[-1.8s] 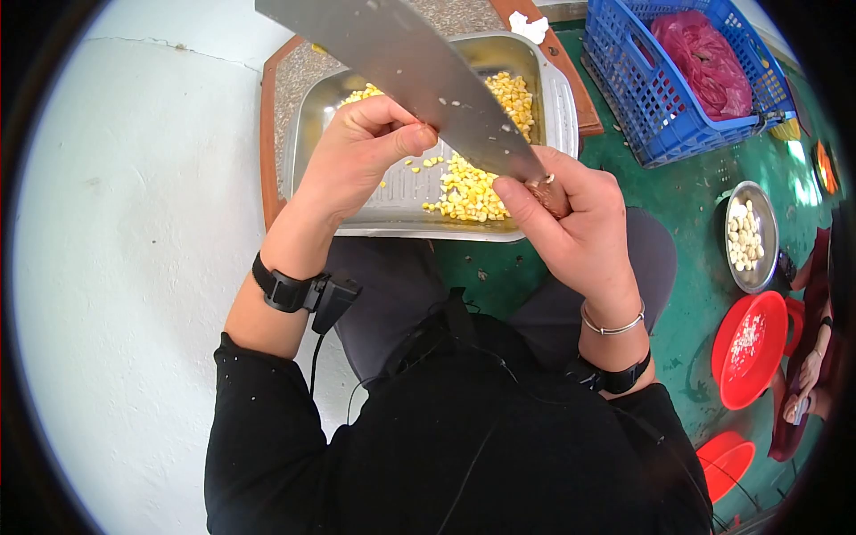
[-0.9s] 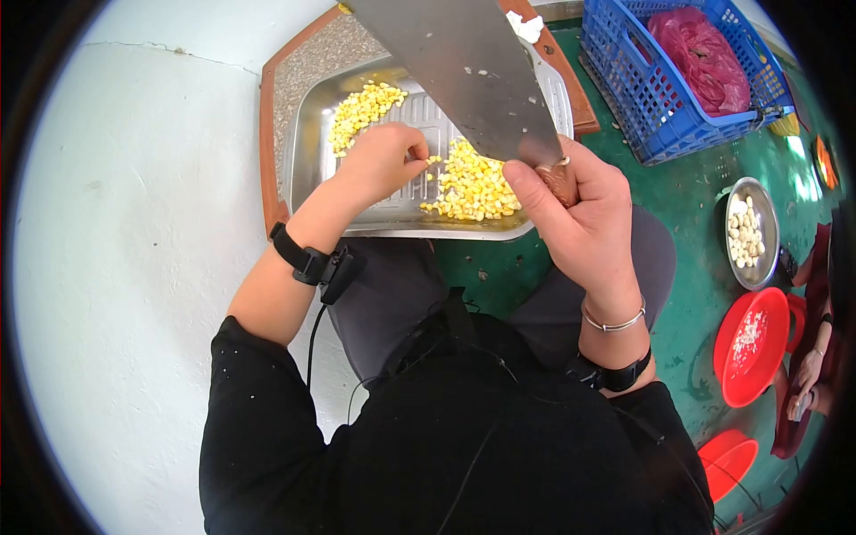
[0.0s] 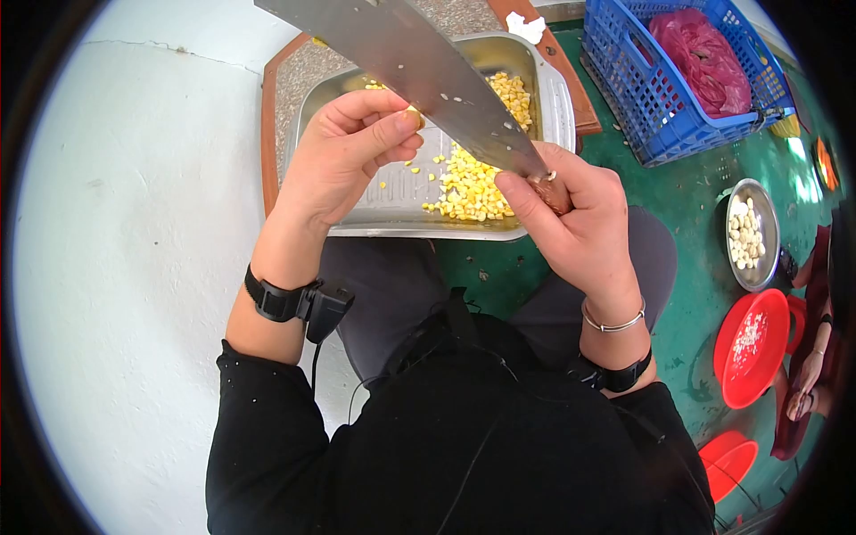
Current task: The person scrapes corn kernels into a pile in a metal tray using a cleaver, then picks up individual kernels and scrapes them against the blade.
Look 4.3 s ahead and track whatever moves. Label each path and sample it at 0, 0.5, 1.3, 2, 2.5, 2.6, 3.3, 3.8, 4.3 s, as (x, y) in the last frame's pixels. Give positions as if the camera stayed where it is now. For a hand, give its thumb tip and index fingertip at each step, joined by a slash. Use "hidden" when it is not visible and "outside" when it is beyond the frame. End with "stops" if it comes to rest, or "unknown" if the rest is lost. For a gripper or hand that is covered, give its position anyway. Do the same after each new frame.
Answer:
steel cleaver with wooden handle: (425, 74) (406, 90) (391, 116) (471, 66) (469, 66) (468, 69) (455, 71) (425, 72) (397, 88)
yellow corn kernel: (415, 114) (424, 124) (431, 132) hidden hidden hidden hidden hidden hidden
yellow corn kernel: hidden hidden hidden hidden hidden hidden (404, 160) (401, 117) (409, 127)
left hand: (396, 116)/(410, 105) (411, 132)/(421, 116) (418, 142)/(432, 129) (360, 113)/(362, 103) (389, 156)/(397, 139) (387, 159)/(395, 143) (399, 167)/(394, 162) (388, 119)/(395, 112) (389, 123)/(405, 107)
right hand: (506, 184)/(506, 152) (504, 188)/(498, 153) (497, 195)/(488, 159) (521, 174)/(530, 143) (521, 169)/(525, 138) (518, 168)/(522, 137) (512, 170)/(516, 139) (502, 181)/(502, 148) (502, 191)/(496, 155)

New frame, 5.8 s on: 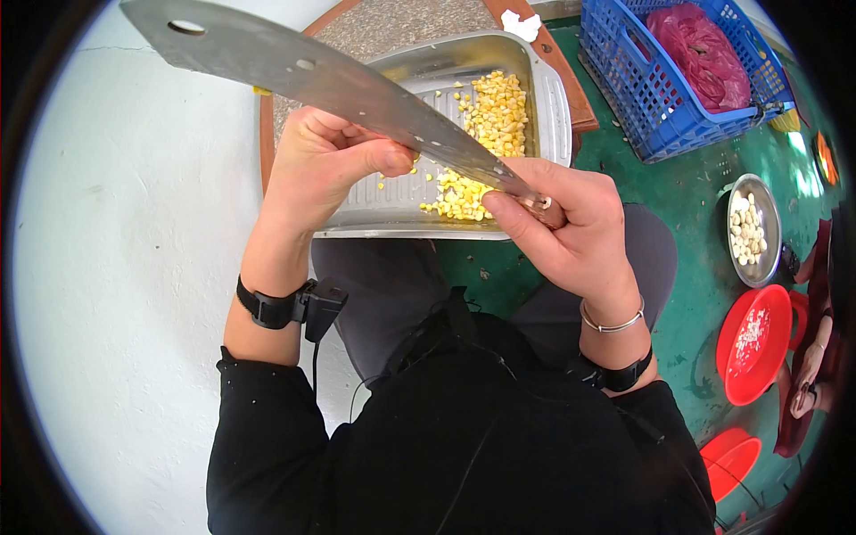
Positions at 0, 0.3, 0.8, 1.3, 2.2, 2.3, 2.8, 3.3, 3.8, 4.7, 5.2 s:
steel cleaver with wooden handle: (368, 102) (369, 101) (383, 83) (412, 69) (436, 65) (465, 70) (492, 69) (465, 68) (379, 103) stops
yellow corn kernel: (415, 159) (418, 149) (425, 131) (428, 134) (455, 136) hidden hidden hidden hidden hidden hidden
yellow corn kernel: hidden hidden hidden hidden hidden hidden (413, 157) (414, 132) (397, 140) (404, 140) (427, 157)
left hand: (407, 153)/(395, 136) (412, 146)/(412, 130) (400, 132)/(407, 121) (402, 135)/(409, 120) (442, 152)/(439, 139) (430, 144)/(433, 132) (408, 159)/(407, 147) (413, 139)/(410, 136) (376, 128)/(389, 122) (384, 131)/(393, 124) (411, 147)/(415, 138)
right hand: (495, 204)/(485, 170) (495, 204)/(482, 163) (500, 193)/(492, 150) (500, 189)/(494, 148) (503, 182)/(503, 141) (514, 179)/(514, 136) (520, 169)/(527, 129) (511, 168)/(516, 133) (489, 194)/(484, 160) (494, 196)/(488, 161) (491, 200)/(484, 160)

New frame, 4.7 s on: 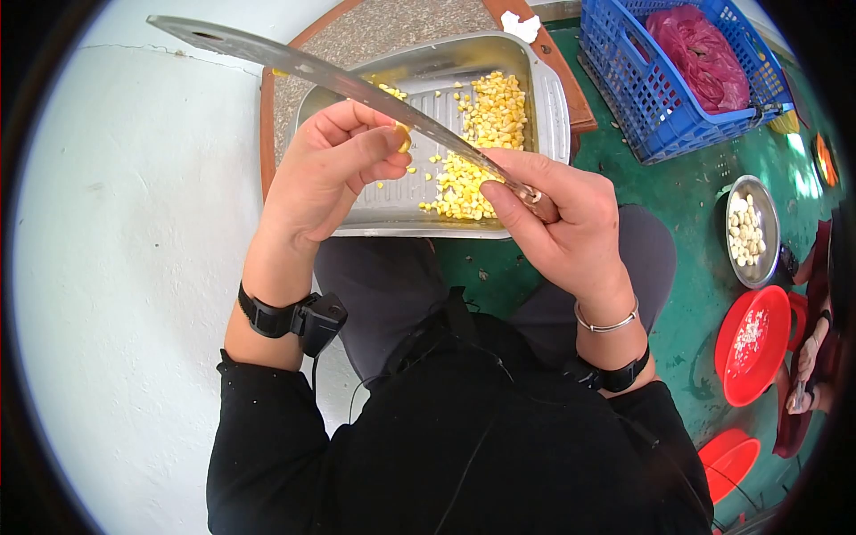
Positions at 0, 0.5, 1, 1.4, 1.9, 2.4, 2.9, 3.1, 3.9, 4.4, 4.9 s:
steel cleaver with wooden handle: (379, 100) (375, 102) (405, 75) (402, 79) (404, 77) (398, 85) (410, 80) (458, 68) (449, 69) (429, 74) (435, 69)
yellow corn kernel: (404, 139) (427, 156) (415, 129) (405, 110) (408, 111) (427, 131) (434, 145) hidden hidden hidden hidden
left hand: (385, 130)/(393, 124) (411, 146)/(414, 137) (431, 149)/(438, 130) (386, 114)/(401, 88) (388, 115)/(395, 95) (401, 131)/(412, 114) (447, 157)/(459, 132) (436, 152)/(455, 134) (409, 124)/(414, 120) (388, 113)/(406, 104) (403, 117)/(417, 116)
right hand: (493, 195)/(487, 160) (491, 199)/(483, 159) (499, 186)/(495, 147) (497, 186)/(494, 150) (498, 185)/(495, 148) (496, 188)/(493, 150) (493, 187)/(492, 152) (505, 178)/(507, 142) (503, 173)/(509, 140) (499, 182)/(500, 146) (503, 184)/(505, 147)

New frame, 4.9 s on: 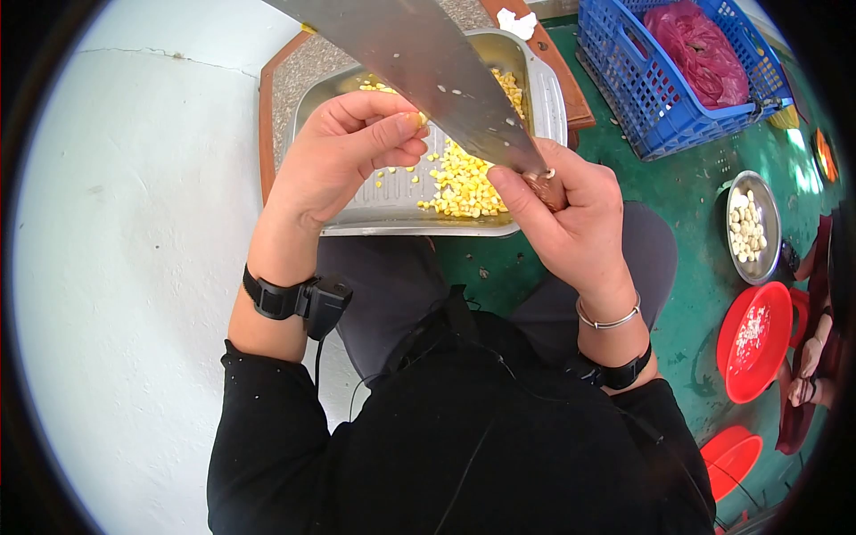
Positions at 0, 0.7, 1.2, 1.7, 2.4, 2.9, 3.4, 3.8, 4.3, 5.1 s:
steel cleaver with wooden handle: (428, 67) (409, 67) (400, 74) (397, 75) (477, 65) (456, 63) (464, 61) (455, 63) (412, 75) (394, 89)
yellow corn kernel: (421, 119) (421, 124) (388, 100) (398, 114) hidden hidden hidden hidden hidden hidden
yellow corn kernel: hidden hidden hidden hidden hidden hidden hidden (407, 152) (384, 108) (398, 130)
left hand: (398, 115)/(411, 113) (405, 123)/(415, 119) (355, 102)/(378, 93) (376, 115)/(392, 100) (402, 135)/(413, 129) (385, 173)/(388, 152) (383, 123)/(387, 107) (398, 155)/(400, 147) (368, 112)/(383, 100) (378, 128)/(397, 110)
right hand: (498, 180)/(499, 143) (495, 181)/(493, 145) (495, 183)/(492, 146) (492, 184)/(489, 148) (509, 166)/(515, 137) (504, 169)/(510, 140) (511, 165)/(517, 136) (504, 165)/(510, 136) (489, 177)/(489, 146) (489, 190)/(486, 159)

